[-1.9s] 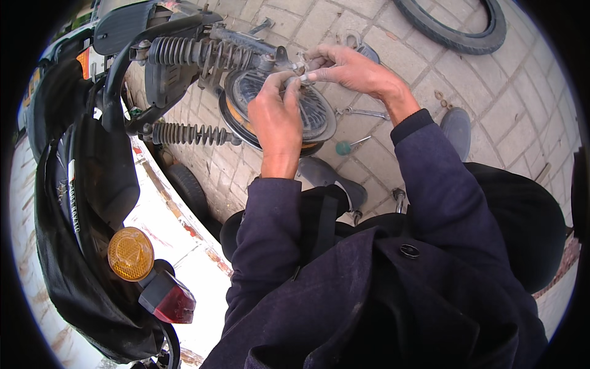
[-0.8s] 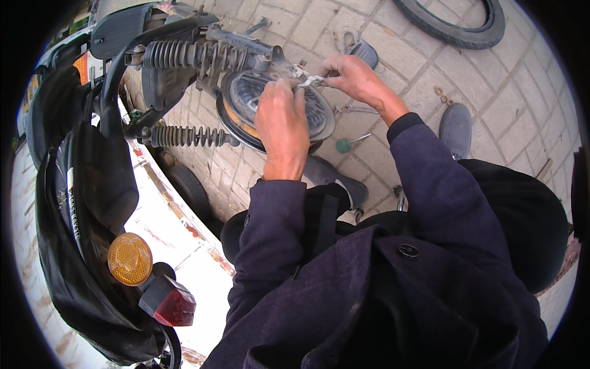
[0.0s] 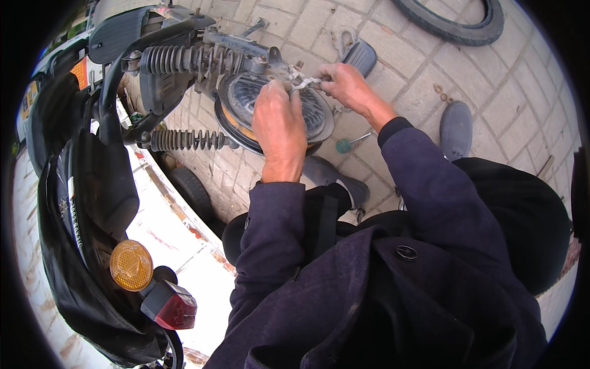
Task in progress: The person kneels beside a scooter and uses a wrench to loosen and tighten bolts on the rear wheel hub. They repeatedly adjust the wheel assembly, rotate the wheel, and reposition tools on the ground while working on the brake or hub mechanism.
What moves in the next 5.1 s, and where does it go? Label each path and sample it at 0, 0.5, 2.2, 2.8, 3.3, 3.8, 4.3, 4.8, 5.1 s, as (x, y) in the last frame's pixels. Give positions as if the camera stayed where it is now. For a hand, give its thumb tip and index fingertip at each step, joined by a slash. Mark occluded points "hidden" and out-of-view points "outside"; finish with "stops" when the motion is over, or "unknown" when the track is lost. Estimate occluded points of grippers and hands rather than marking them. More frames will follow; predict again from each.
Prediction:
small silver metal bracket: (307, 82) (304, 84) (286, 99) (341, 51) (299, 44) (285, 43) (275, 51) (270, 63) (276, 51)
left hand: (294, 93)/(286, 89) (292, 95)/(283, 89) (249, 101)/(258, 95) (252, 139)/(256, 134) (260, 121)/(262, 118) (247, 124)/(243, 129) (243, 129)/(242, 130) (238, 131)/(237, 138) (239, 129)/(238, 135)
right hand: (320, 86)/(318, 81) (315, 85)/(310, 79) (299, 111)/(286, 92) (345, 59)/(349, 64) (301, 52)/(314, 59) (290, 50)/(311, 61) (283, 56)/(301, 62) (277, 73)/(292, 78) (285, 59)/(302, 66)

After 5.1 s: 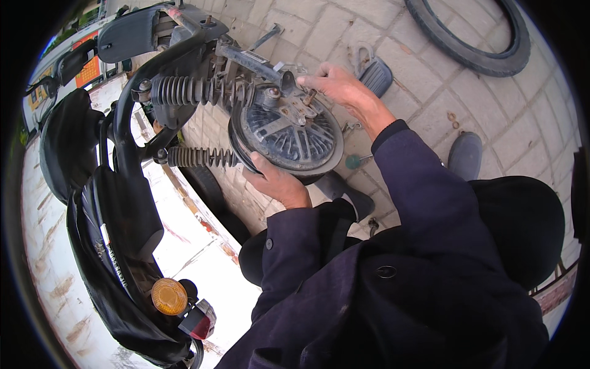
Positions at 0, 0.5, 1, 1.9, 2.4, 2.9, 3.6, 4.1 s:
small silver metal bracket: (289, 71) (294, 78) (302, 66) (293, 74) (298, 73) (303, 85) (310, 72) (321, 63)
left hand: (251, 154)/(250, 153) (251, 154)/(250, 152) (255, 154)/(249, 153) (258, 155)/(250, 151) (257, 154)/(251, 151) (260, 150)/(249, 148) (263, 149)/(255, 150) (266, 145)/(256, 146)
right hand: (298, 82)/(315, 87) (302, 91)/(319, 91) (309, 84)/(323, 86) (302, 87)/(314, 85) (307, 88)/(319, 88) (310, 106)/(326, 103) (315, 93)/(334, 93) (320, 83)/(335, 85)

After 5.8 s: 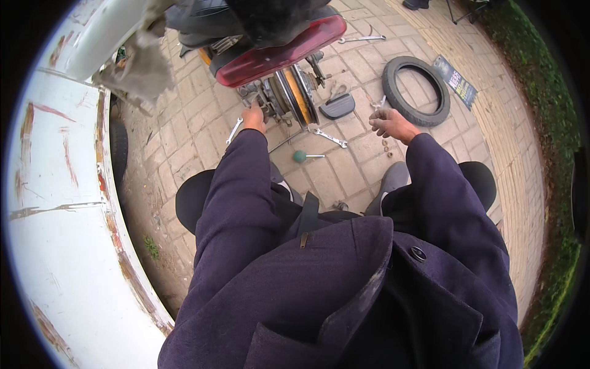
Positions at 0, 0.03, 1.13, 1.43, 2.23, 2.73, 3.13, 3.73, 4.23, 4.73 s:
small silver metal bracket: (379, 104) (379, 105) (379, 106) (379, 106) (379, 106) (379, 106) (379, 106) (378, 104) (365, 64) (345, 63)
small metal washer: (385, 149) (385, 149) (386, 148) (386, 148) (364, 121) (328, 79) (329, 82) hidden hidden hidden
left hand: (252, 100)/(257, 103) (253, 100)/(258, 103) (240, 112)/(246, 109) (241, 113)/(246, 113) (258, 109)/(256, 111) (276, 102)/(274, 105) (279, 101)/(277, 104) (287, 103)/(285, 105) (325, 89)/(326, 95) (333, 76)/(335, 77)
right hand: (373, 122)/(373, 124) (373, 122)/(373, 123) (382, 154)/(389, 149) (382, 155)/(387, 150) (359, 127)/(362, 126) (329, 82)/(326, 80) (330, 86)/(328, 85) (376, 110)/(381, 116) (363, 80)/(359, 80) (366, 65)/(362, 68)

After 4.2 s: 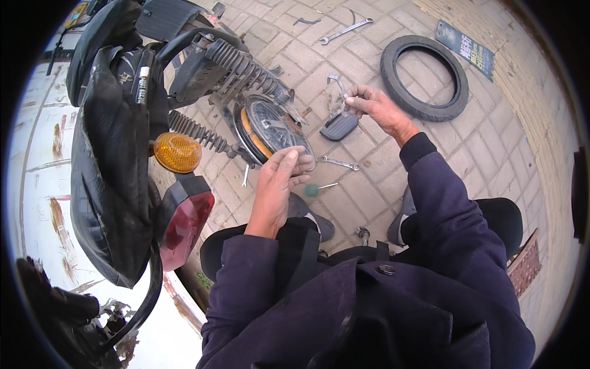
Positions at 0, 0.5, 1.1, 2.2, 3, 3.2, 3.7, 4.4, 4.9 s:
small silver metal bracket: (337, 91) (292, 131) (312, 119) (296, 102) (301, 104) (301, 104) (298, 103) (297, 102) (302, 105)
left hand: (293, 151)/(302, 149) (297, 134)/(304, 127) (319, 126)/(320, 125) (287, 117)/(276, 116) (278, 111)/(285, 107) (278, 112)/(285, 109) (279, 114)/(286, 109) (281, 115)/(279, 112) (287, 113)/(284, 113)
right hand: (348, 103)/(345, 102) (329, 106)/(329, 108) (327, 109)/(327, 112) (301, 107)/(301, 97) (301, 115)/(308, 104) (299, 119)/(308, 106) (302, 115)/(306, 107) (303, 112)/(308, 101) (304, 116)/(312, 108)

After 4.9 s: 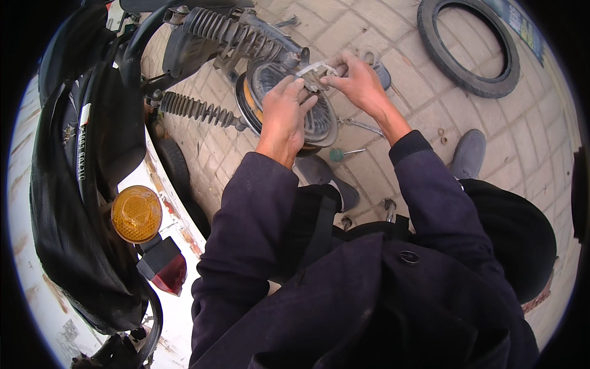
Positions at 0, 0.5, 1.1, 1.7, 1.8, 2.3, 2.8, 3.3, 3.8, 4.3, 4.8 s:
small silver metal bracket: (316, 70) (324, 68) (312, 68) (314, 70) (314, 71) (309, 71) (309, 70) (309, 70) (312, 70) (309, 71) (315, 88)
left hand: (298, 79)/(298, 75) (292, 79)/(293, 77) (295, 79)/(292, 75) (296, 79)/(291, 76) (296, 79)/(291, 76) (291, 79)/(296, 74) (291, 77)/(302, 73) (293, 77)/(303, 72) (292, 77)/(305, 73) (291, 84)/(302, 80) (296, 96)/(307, 105)
right hand: (322, 80)/(333, 68) (327, 78)/(336, 67) (322, 77)/(328, 69) (323, 79)/(329, 70) (323, 79)/(329, 70) (316, 80)/(325, 69) (319, 76)/(329, 67) (322, 73)/(327, 69) (325, 77)/(328, 70) (322, 74)/(326, 72) (333, 60)/(334, 64)

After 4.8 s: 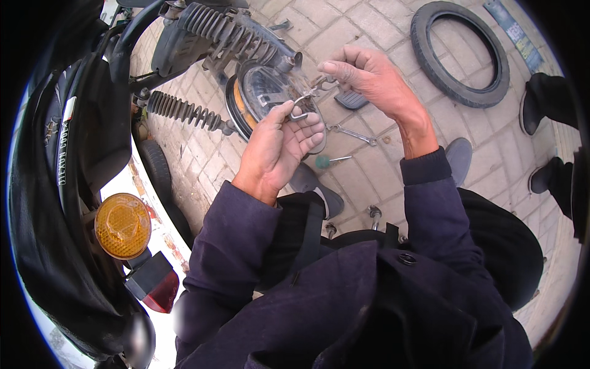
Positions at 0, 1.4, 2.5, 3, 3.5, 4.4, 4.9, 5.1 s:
small silver metal bracket: (309, 94) (313, 120) (328, 82) (313, 82) (318, 79) (312, 86) (313, 87) (308, 89)
left hand: (288, 101)/(300, 111) (282, 135)/(295, 124) (306, 94)/(299, 89) (256, 104)/(238, 94) (261, 113)/(250, 113) (279, 120)/(258, 110) stops
right hand: (329, 66)/(328, 70) (342, 112)/(339, 100) (339, 92)/(340, 90) (323, 92)/(328, 88) (330, 86)/(332, 85) (322, 93)/(328, 92) stops

